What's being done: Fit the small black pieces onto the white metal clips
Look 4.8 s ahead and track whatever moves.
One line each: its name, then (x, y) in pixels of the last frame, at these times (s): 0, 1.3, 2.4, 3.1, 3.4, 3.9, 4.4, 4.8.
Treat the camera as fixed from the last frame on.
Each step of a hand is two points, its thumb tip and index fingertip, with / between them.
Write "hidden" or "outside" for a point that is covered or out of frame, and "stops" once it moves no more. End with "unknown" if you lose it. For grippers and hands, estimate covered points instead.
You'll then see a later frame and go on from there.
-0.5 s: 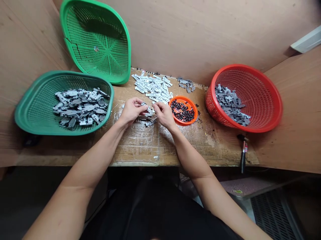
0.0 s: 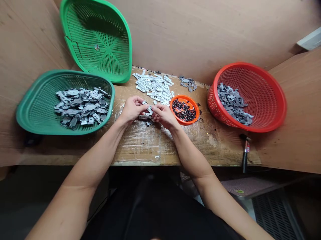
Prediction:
grey metal clip plate: (145, 103) (145, 102) (150, 105) (153, 109) (154, 111) hidden hidden hidden
left hand: (150, 107)/(144, 103) (149, 105)/(144, 103) (151, 100)/(146, 102) (155, 112)/(150, 116) (154, 113)/(151, 117) (124, 90)/(123, 79) (147, 117)/(152, 116) (153, 111)/(153, 109)
right hand: (149, 106)/(153, 112) (148, 109)/(152, 115) (149, 108)/(154, 115) (153, 111)/(152, 108) (153, 109)/(158, 114) (177, 108)/(174, 108) (175, 107)/(171, 108) (175, 106)/(174, 109)

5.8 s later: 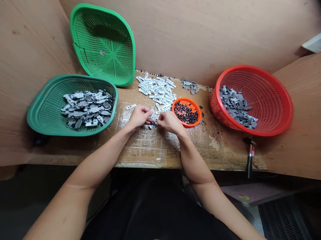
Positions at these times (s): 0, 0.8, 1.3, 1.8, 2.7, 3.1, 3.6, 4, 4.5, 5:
grey metal clip plate: (153, 117) (153, 117) (152, 115) (153, 115) (154, 118) (154, 118) (154, 119) (151, 115) (145, 110) (149, 112)
white perforated metal clip: hidden hidden hidden hidden hidden hidden hidden hidden (158, 118) (152, 115)
left hand: (156, 113)/(150, 113) (157, 113)/(151, 114) (155, 110)/(149, 112) (154, 111)/(150, 112) (155, 113)/(152, 114) (154, 114)/(151, 114) (154, 113)/(151, 114) (151, 110)/(148, 111) (144, 105)/(141, 106) (148, 108)/(146, 109)
right hand: (159, 122)/(161, 124) (156, 117)/(159, 120) (175, 108)/(174, 110) (183, 107)/(181, 109) (154, 115)/(154, 118) (154, 115)/(154, 116) (151, 114)/(154, 116) (157, 113)/(157, 115) (162, 120)/(160, 122) (150, 117)/(157, 114)

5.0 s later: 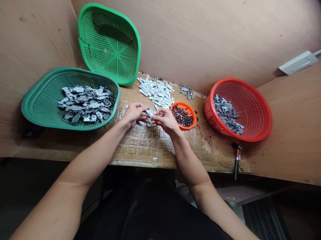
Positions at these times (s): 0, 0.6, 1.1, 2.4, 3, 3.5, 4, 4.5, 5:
grey metal clip plate: (148, 112) (148, 112) (149, 112) (157, 117) hidden hidden hidden hidden hidden
white perforated metal clip: (151, 115) (151, 113) (151, 113) (158, 117) hidden hidden hidden hidden hidden
left hand: (148, 108)/(146, 109) (147, 108)/(146, 109) (148, 109)/(146, 109) (156, 119)/(156, 121) (149, 107)/(151, 108) (149, 103)/(141, 116) (150, 121)/(146, 124) (154, 119)/(152, 121) (154, 117)/(152, 118)
right hand: (150, 117)/(157, 114) (150, 116)/(156, 114) (148, 117)/(153, 116) (155, 119)/(157, 118) (172, 111)/(171, 115) (177, 117)/(174, 118) (176, 118)/(173, 119) (176, 118)/(175, 120) (176, 113)/(174, 114)

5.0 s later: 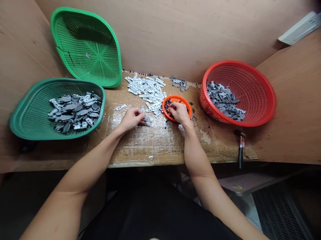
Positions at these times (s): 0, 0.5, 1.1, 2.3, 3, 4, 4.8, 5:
grey metal clip plate: (148, 120) (146, 115) (145, 117) (145, 117) (146, 119) (146, 123) (142, 113) (143, 114)
left hand: (146, 115)/(143, 117) (146, 111)/(141, 113) (144, 112)/(141, 114) (146, 113)/(142, 114) (146, 115)/(142, 116) (145, 118)/(142, 120) (142, 110)/(139, 112) (141, 110)/(139, 112)
right hand: (170, 108)/(167, 110) (162, 109)/(161, 110) (148, 119)/(149, 122) (168, 120)/(167, 123) (161, 115)/(160, 118) (152, 106)/(150, 110) (147, 115)/(150, 114) (145, 115)/(148, 116)

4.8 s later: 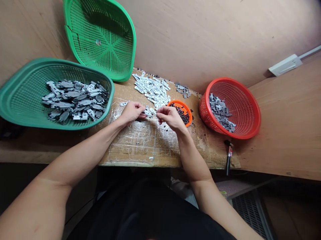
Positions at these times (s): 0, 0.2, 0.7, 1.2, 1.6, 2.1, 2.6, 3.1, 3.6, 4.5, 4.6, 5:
grey metal clip plate: (148, 113) (149, 113) (148, 113) (149, 114) (151, 117) (153, 117) (153, 114) (154, 116) (155, 116) (154, 117) (153, 117) (151, 116)
left hand: (147, 109)/(145, 110) (147, 109)/(145, 111) (147, 110)/(145, 111) (149, 111)/(145, 112) (152, 117)/(150, 114) (154, 115)/(151, 113) (153, 113)/(152, 113) (155, 116)/(153, 114) (156, 115)/(154, 113) (154, 116)/(153, 112) (153, 116)/(153, 113) (155, 110)/(152, 115)
right hand: (155, 115)/(156, 115) (152, 115)/(154, 116) (150, 115)/(152, 115) (149, 117)/(150, 116) (149, 120)/(151, 118) (156, 119)/(155, 117) (155, 116)/(158, 113) (155, 120)/(161, 113) (156, 120)/(162, 112) (154, 117)/(156, 118) (152, 118)/(156, 122) (152, 119)/(154, 123)

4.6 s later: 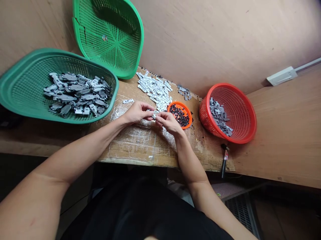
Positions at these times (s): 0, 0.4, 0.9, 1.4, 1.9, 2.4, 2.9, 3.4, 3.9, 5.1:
grey metal clip plate: hidden hidden hidden hidden hidden hidden (148, 109) (155, 109) (161, 113) (156, 115)
left hand: (155, 115)/(155, 112) (158, 110)/(154, 114) (157, 119)/(153, 122) (156, 121)/(152, 124) (152, 115)/(149, 119) (139, 111)/(139, 104) (149, 111)/(150, 107) (158, 106)/(155, 106) (158, 115)/(157, 110) (156, 111)/(154, 111)
right hand: (155, 117)/(157, 121) (154, 119)/(156, 123) (153, 121)/(155, 118) (156, 120)/(158, 123) (163, 116)/(163, 120) (176, 115)/(173, 116) (176, 114)/(173, 114) (173, 113)/(171, 112) (164, 117)/(163, 117) (177, 112)/(175, 114)

